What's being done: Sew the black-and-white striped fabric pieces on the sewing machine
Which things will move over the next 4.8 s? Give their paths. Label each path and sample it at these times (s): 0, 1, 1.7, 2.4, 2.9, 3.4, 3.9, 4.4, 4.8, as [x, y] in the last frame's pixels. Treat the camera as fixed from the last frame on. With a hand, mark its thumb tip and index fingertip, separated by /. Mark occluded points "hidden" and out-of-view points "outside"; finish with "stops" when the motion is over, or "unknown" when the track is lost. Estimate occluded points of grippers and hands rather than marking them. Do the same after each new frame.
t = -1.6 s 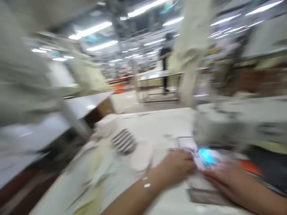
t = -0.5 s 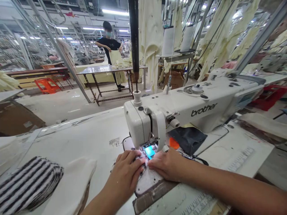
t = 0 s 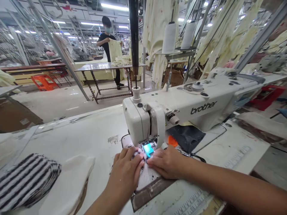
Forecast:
black-and-white striped fabric piece: [138, 155] [144, 172] [144, 177] [144, 173] [138, 164] [136, 155] [137, 152] [132, 145] [128, 142]
left hand: [140, 162]/[144, 158] [144, 183]/[145, 173] [144, 173]/[148, 166] [142, 169]/[148, 158] [148, 184]/[152, 184] [144, 171]/[150, 164] [142, 165]/[145, 162] [139, 153]/[137, 155] [136, 148]/[135, 151]
right hand: [151, 164]/[149, 164] [165, 176]/[163, 176] [155, 195]/[156, 191] [157, 187]/[162, 186] [158, 188]/[157, 184] [153, 179]/[153, 180] [150, 171]/[151, 172] [147, 161]/[146, 160] [147, 161]/[146, 161]

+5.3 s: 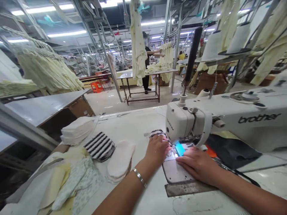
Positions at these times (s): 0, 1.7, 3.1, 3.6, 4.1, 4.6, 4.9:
black-and-white striped fabric piece: [161, 139] hidden hidden hidden outside stops
black-and-white striped fabric piece: [100, 146] [100, 146] [100, 146] [106, 145] [165, 175] [167, 178] [166, 180]
white oval fabric piece: [121, 158] [120, 166] outside outside outside outside outside
left hand: [171, 147]/[169, 147] [119, 176]/[119, 178] [131, 164]/[128, 155] [102, 147]/[101, 150] [168, 192]/[170, 192] [161, 162]/[160, 160] [157, 160]/[159, 155]

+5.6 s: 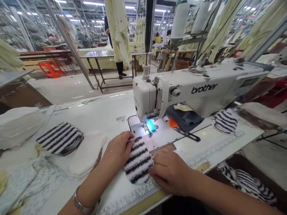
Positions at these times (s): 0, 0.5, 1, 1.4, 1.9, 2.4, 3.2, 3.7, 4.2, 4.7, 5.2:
black-and-white striped fabric piece: [138, 160] [138, 160] [140, 160] [146, 157] [148, 144] [149, 144] [143, 134] [138, 126] [137, 126] [137, 128] [142, 132]
left hand: [131, 142]/[133, 140] [131, 141]/[133, 142] [131, 140]/[132, 142] [143, 148]/[145, 140] [147, 139]/[149, 132] [150, 142]/[152, 139] [146, 140]/[149, 142] [144, 133]/[145, 136] [144, 130]/[142, 131] [132, 128]/[134, 128] [137, 137]/[136, 140]
right hand: [154, 171]/[153, 175] [155, 174]/[153, 176] [155, 173]/[154, 176] [157, 168]/[154, 170] [160, 155]/[156, 156] [158, 155]/[159, 158] [152, 144]/[155, 145] [153, 138]/[149, 136] [156, 133]/[153, 135] [156, 136]/[153, 137] [153, 145]/[155, 145]

